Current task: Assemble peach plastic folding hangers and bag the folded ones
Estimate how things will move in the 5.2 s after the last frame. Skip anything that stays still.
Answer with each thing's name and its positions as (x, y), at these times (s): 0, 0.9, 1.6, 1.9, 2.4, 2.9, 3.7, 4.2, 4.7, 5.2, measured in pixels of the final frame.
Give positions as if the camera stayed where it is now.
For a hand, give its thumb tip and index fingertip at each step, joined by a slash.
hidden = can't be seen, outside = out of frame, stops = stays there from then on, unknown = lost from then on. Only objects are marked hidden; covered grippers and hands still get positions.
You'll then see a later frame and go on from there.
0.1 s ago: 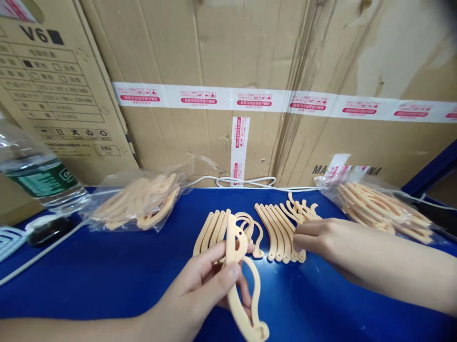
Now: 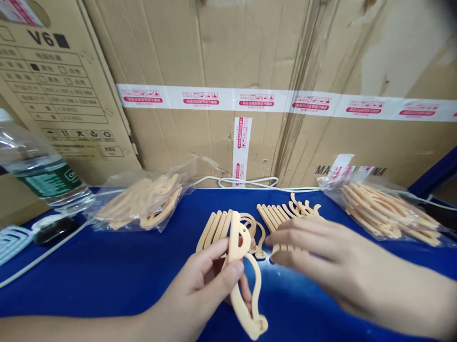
peach plastic hanger arm: (234, 276) (230, 261) (231, 269) (232, 272) (202, 258) (201, 249) (235, 246) (234, 273) (209, 292) (178, 272)
peach plastic hanger hook: (256, 276) (267, 301) (212, 332) (194, 329) (162, 322) (176, 313) (297, 220) (287, 244) (273, 256) (250, 252)
small peach plastic hanger clip: (244, 240) (267, 255) (273, 268) (272, 269) (296, 220) (314, 210) hidden hidden hidden hidden
left hand: (252, 260)/(254, 262) (247, 254)/(254, 249) (239, 268)/(246, 255) (237, 269)/(242, 260) (229, 224)/(227, 240) (229, 204)/(224, 220) (224, 210)/(217, 220) (256, 284)/(248, 290) (239, 302)/(228, 329) (202, 299)/(215, 313)

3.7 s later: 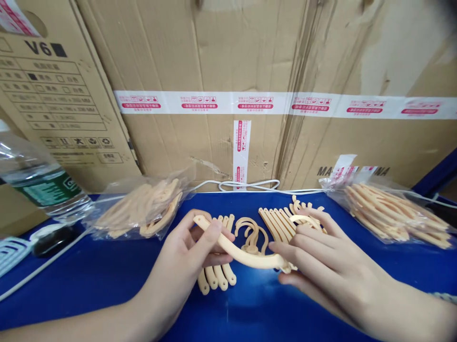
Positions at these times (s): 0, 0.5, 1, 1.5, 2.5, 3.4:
peach plastic hanger arm: (237, 253) (236, 283) (211, 304) (178, 283) (193, 267) (197, 219)
peach plastic hanger hook: (301, 226) (292, 251) (277, 265) (253, 262) (261, 245) (264, 240)
left hand: (225, 217)/(217, 227) (260, 295)/(252, 301) (243, 316)/outside (203, 314)/(217, 328) (171, 287)/(207, 283) (223, 269)/(233, 223)
right hand: (285, 273)/(273, 252) (276, 300)/(271, 292) (269, 315)/(268, 329) (236, 298)/(243, 304) (271, 246)/(258, 246) (301, 269)/(277, 221)

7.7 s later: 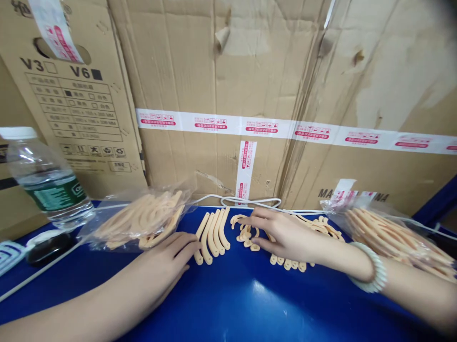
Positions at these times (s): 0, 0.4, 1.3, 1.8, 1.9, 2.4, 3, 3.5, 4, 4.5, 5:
peach plastic hanger arm: (198, 237) (204, 242) (224, 258) (219, 247) (214, 255) (215, 261) (217, 271) (218, 260) (218, 246) (204, 236) (205, 236)
peach plastic hanger hook: (256, 236) (255, 237) (275, 225) (279, 239) (277, 238) (270, 238) (272, 243) (277, 246) (279, 243) (257, 224) (255, 227)
peach plastic hanger arm: (274, 256) (274, 256) (274, 256) (274, 256) (274, 256) (274, 256) (274, 256) (274, 256) (274, 256) (269, 233) (271, 232)
right hand: (253, 236)/(238, 224) (247, 235)/(241, 237) (265, 253)/(266, 254) (260, 265)/(260, 263) (259, 266)/(258, 265) (256, 266)/(256, 272) (253, 273)/(256, 275) (253, 273)/(259, 279) (258, 267)/(258, 256) (272, 260)/(270, 264) (284, 221)/(281, 225)

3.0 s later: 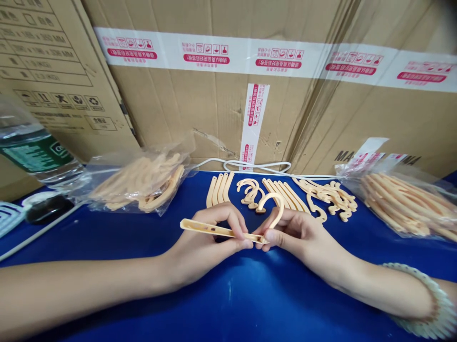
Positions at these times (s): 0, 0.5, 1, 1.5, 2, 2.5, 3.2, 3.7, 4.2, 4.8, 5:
peach plastic hanger arm: (220, 231) (221, 220) (222, 208) (206, 198) (205, 198) (209, 201) (222, 202) (213, 214) (221, 207) (221, 216) (222, 211)
peach plastic hanger hook: (278, 205) (285, 209) (288, 205) (264, 186) (261, 190) (260, 188) (265, 209) (253, 210) (241, 210) (245, 212) (247, 205)
peach plastic hanger arm: (270, 189) (270, 189) (270, 189) (278, 195) (286, 191) (276, 182) (297, 201) (292, 202) (291, 201) (293, 210) (300, 213)
left hand: (254, 239)/(239, 245) (255, 235)/(236, 233) (257, 229)/(243, 221) (250, 213)/(245, 204) (251, 218)/(243, 209) (252, 222)/(243, 213) (257, 235)/(236, 214) (258, 245)/(239, 228) (257, 242)/(244, 225) (259, 249)/(243, 235) (259, 245)/(243, 234)
right hand: (259, 233)/(261, 235) (260, 233)/(265, 239) (266, 229)/(265, 217) (279, 221)/(275, 225) (303, 179)/(296, 185) (278, 203)/(278, 201) (266, 227)/(265, 224) (266, 234)/(265, 229) (266, 229)/(266, 224) (263, 240)/(264, 235) (263, 243)/(269, 231)

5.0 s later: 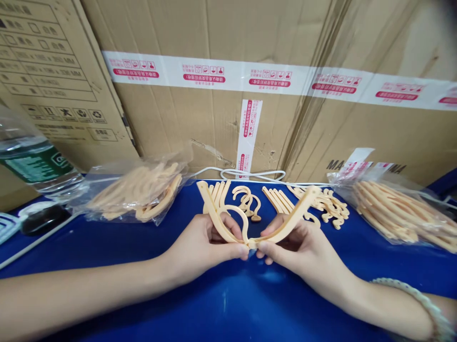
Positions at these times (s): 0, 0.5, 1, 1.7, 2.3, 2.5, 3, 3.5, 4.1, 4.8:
peach plastic hanger arm: (218, 220) (209, 248) (211, 268) (217, 238) (219, 238) (218, 237) (241, 237) stops
peach plastic hanger hook: (242, 215) (263, 219) (252, 229) (256, 210) stops
peach plastic hanger arm: (291, 222) (291, 257) (289, 270) (287, 243) (288, 240) (288, 238) (263, 232) stops
peach plastic hanger arm: (208, 199) (208, 199) (208, 199) (208, 199) (208, 199) (208, 199) (208, 199) (207, 210) (215, 203) (236, 233)
peach plastic hanger hook: (257, 203) (257, 203) (257, 203) (257, 203) (257, 203) (257, 203) (257, 203) (261, 197) (256, 172) (275, 206)
left hand: (253, 254)/(238, 243) (208, 240)/(201, 239) (192, 257)/(206, 265) (195, 236)/(213, 234) (193, 239)/(205, 237) (193, 238)/(206, 236) (192, 218)/(210, 222) (201, 214)/(214, 222) (208, 203)/(225, 205) (236, 248)/(224, 232)
right hand: (256, 253)/(263, 241) (310, 257)/(307, 251) (316, 263)/(308, 268) (313, 243)/(309, 241) (314, 238)/(313, 237) (312, 237)/(314, 237) (307, 214)/(304, 215) (254, 196)/(244, 193) (269, 170)/(262, 174) (282, 227)/(273, 230)

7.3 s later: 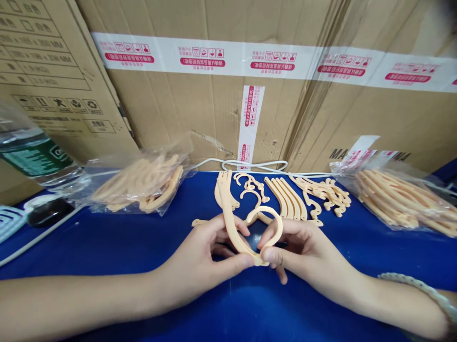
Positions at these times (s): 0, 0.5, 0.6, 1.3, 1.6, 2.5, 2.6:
peach plastic hanger arm: (231, 228) (220, 214) (220, 214) (218, 212) (218, 212) (224, 225) (225, 228)
peach plastic hanger hook: (276, 220) (253, 204) (253, 204) (250, 202) (250, 203) (251, 231) (252, 234)
peach plastic hanger arm: (280, 198) (280, 198) (279, 196) (283, 178) (272, 171) (279, 221) (279, 224)
left hand: (257, 257)/(249, 239) (252, 246)/(236, 232) (251, 246)/(236, 232) (249, 242)/(237, 229) (249, 242)/(237, 229) (249, 261)/(246, 246) (249, 263)/(248, 252)
right hand: (258, 259)/(263, 257) (283, 200)/(279, 201) (283, 209)/(279, 212) (295, 168)/(287, 173) (293, 185)/(291, 178) (260, 257)/(261, 240) (259, 260)/(261, 245)

